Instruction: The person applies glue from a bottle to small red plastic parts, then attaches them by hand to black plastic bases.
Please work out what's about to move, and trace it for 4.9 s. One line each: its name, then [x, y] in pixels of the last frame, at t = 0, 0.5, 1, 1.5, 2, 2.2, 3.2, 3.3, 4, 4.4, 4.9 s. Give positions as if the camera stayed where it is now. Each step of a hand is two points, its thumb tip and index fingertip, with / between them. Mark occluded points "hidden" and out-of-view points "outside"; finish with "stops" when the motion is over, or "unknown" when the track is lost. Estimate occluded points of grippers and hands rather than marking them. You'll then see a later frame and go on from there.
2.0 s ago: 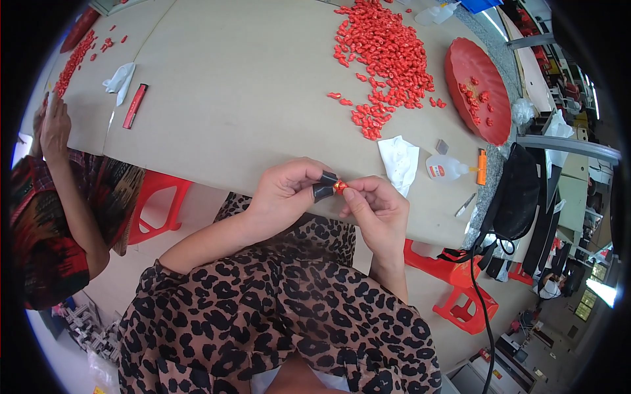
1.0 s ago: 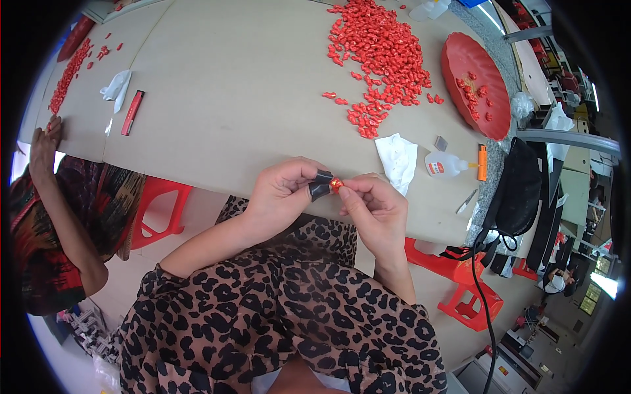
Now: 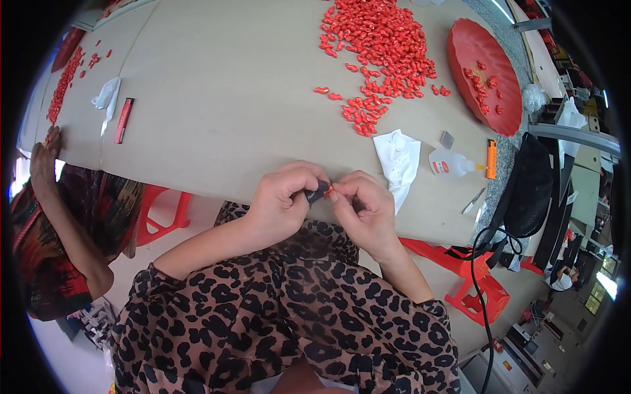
left hand: [305, 193]/[316, 191] [311, 187]/[320, 188] [306, 191]/[318, 190] [303, 193]/[317, 190] [303, 191]/[318, 190] [305, 192]/[320, 189] [320, 189]/[328, 182] [320, 192]/[328, 184] [310, 195]/[324, 189] [312, 195]/[326, 190] [310, 192]/[317, 192]

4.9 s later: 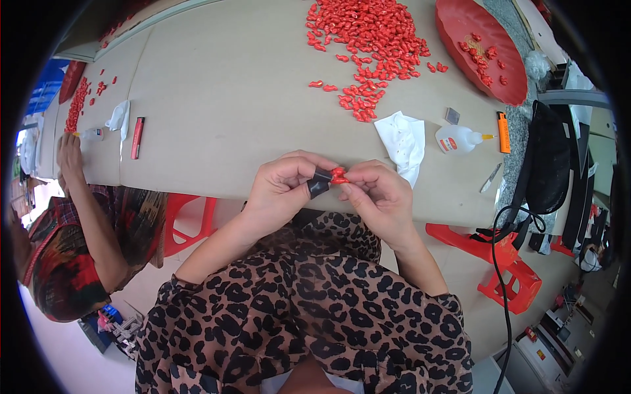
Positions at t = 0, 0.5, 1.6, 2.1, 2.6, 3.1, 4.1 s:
left hand: [318, 185]/[324, 184] [325, 184]/[329, 175] [324, 184]/[331, 174] stops
right hand: [349, 188]/[348, 179] [351, 187]/[349, 179] [347, 178]/[346, 176] [344, 175]/[343, 175] [343, 176]/[343, 176] [345, 169]/[344, 169] [341, 174]/[341, 172]

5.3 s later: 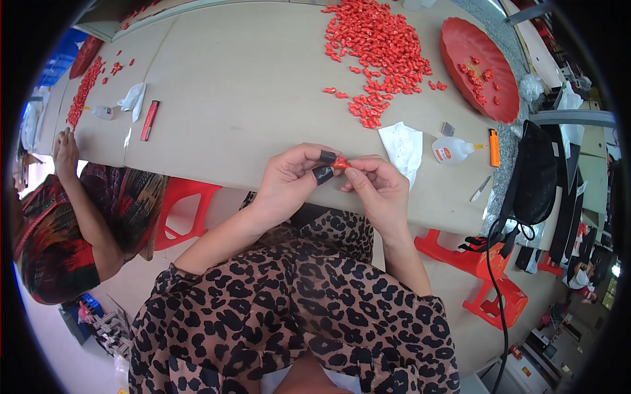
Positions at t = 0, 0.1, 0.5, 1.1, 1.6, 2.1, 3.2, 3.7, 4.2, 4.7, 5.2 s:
red plastic ornament with gold trim: [340, 164] [340, 165] [340, 166] [471, 66] hidden hidden hidden hidden hidden hidden hidden
rounded red plastic piece: hidden hidden hidden hidden hidden hidden [306, 101] [338, 155] [348, 159] [343, 161] [332, 147]
left hand: [329, 171]/[336, 160] [328, 172]/[338, 161] [322, 177]/[336, 161] [320, 121]/[325, 106] outside outside [293, 105]/[296, 102] [312, 162]/[321, 160] [325, 168]/[336, 153] [327, 167]/[334, 159] [324, 153]/[327, 139]
right hand: [353, 173]/[350, 165] [351, 176]/[350, 167] [347, 177]/[348, 169] [473, 73]/[468, 68] [330, 112]/[324, 109] [316, 124]/[312, 120] [352, 102]/[345, 100] [355, 154]/[346, 147] [366, 157]/[354, 152] [365, 158]/[356, 158] [447, 153]/[465, 148]

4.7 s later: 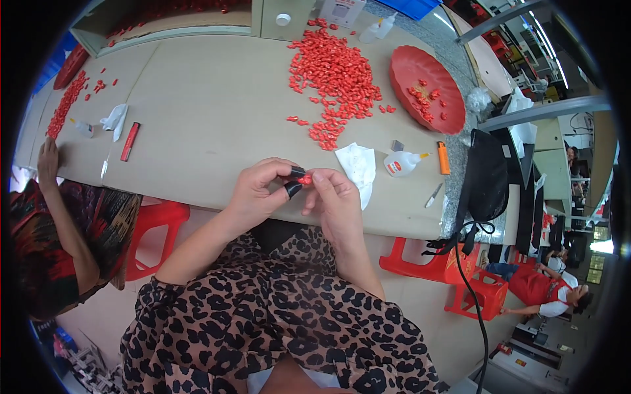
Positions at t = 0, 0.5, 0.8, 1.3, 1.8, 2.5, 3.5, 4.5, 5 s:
rounded red plastic piece: [306, 179] [296, 167] [296, 171] stops
glue bottle with yellow nozzle: [401, 163] [406, 163] [406, 169] [362, 177] [359, 175] [353, 183] stops
left hand: [292, 186]/[298, 178] [289, 173]/[292, 161] [290, 177]/[296, 168] stops
right hand: [325, 175]/[317, 176] [400, 166]/[417, 160] [410, 172]/[414, 156] [374, 185]/[367, 166] [377, 175]/[366, 162] [354, 184]/[364, 173] [350, 185]/[361, 173] [362, 177]/[365, 170] [353, 177]/[359, 169]

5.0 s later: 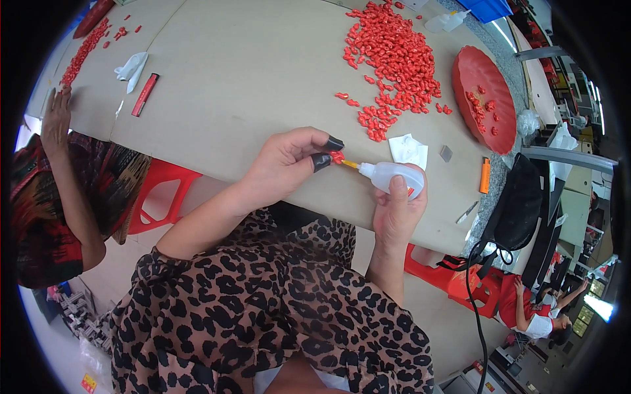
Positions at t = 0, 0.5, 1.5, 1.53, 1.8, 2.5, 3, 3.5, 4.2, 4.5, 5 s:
glue bottle with yellow nozzle: [394, 179] [394, 179] [395, 180] [395, 180] [396, 180] [397, 179] [443, 186] [451, 178] stops
white wiping cloth: [408, 152] [408, 152] [408, 152] [408, 152] [408, 152] [408, 152] [408, 152] [408, 152] [342, 202] [341, 198] [345, 196]
left hand: [328, 160]/[340, 149] [328, 159]/[340, 148] [325, 159]/[338, 147] [325, 159]/[338, 147] [329, 159]/[337, 148] [329, 159]/[336, 146] [325, 155]/[330, 141] [325, 153]/[327, 140] [326, 166]/[331, 148] [321, 175]/[330, 155] [323, 176]/[331, 157]
right hand: [399, 177]/[404, 168] [397, 177]/[403, 169] [397, 177]/[405, 168] [398, 177]/[405, 169] [398, 178]/[406, 169] [396, 176]/[405, 168] [442, 189]/[453, 171] [450, 183]/[473, 186] [340, 176]/[337, 170] [342, 169]/[340, 166] [346, 168]/[340, 167]

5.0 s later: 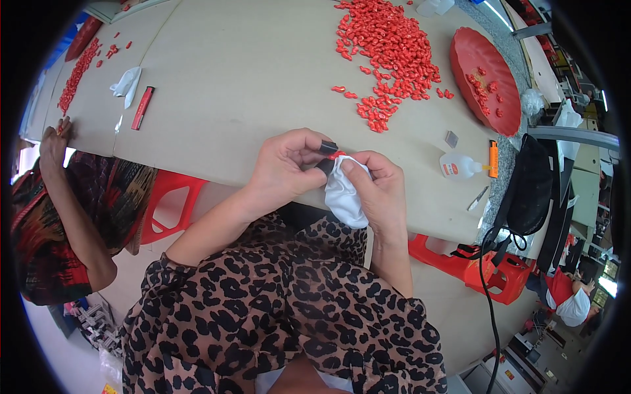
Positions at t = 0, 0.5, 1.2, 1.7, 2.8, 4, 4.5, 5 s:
rounded red plastic piece: [336, 156] [329, 142] [323, 152] [337, 163] [344, 177] [342, 183] stops
white wiping cloth: [345, 192] [395, 175] [409, 169] stops
small red plastic part: [350, 95] [350, 95] [356, 132] [359, 162] [355, 178] [351, 185] stops
left hand: [325, 172]/[332, 152] [321, 155]/[320, 139] [314, 156]/[323, 143] [328, 171]/[331, 161] [336, 192]/[339, 171] [332, 188]/[339, 171] stops
right hand: [348, 163]/[343, 162] [413, 149]/[419, 145] [364, 99]/[368, 91] [371, 166]/[368, 158] [361, 190]/[362, 182] [359, 195]/[360, 187] stops

